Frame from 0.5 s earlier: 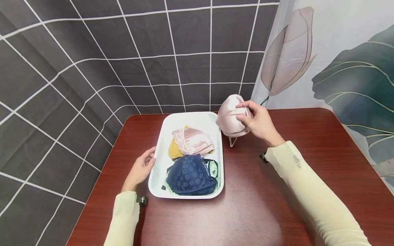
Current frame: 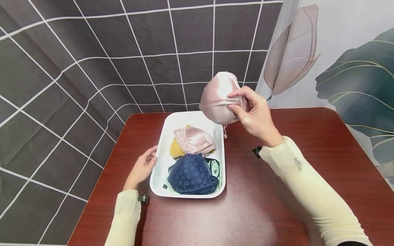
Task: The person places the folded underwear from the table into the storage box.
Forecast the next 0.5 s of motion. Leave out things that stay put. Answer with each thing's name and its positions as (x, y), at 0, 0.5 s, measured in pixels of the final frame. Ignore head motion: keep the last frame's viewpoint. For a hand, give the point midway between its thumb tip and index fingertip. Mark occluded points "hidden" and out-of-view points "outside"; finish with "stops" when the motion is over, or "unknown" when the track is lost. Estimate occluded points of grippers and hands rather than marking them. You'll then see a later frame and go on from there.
pale pink satin bra: (221, 99) (196, 103)
right hand: (231, 102) (210, 112)

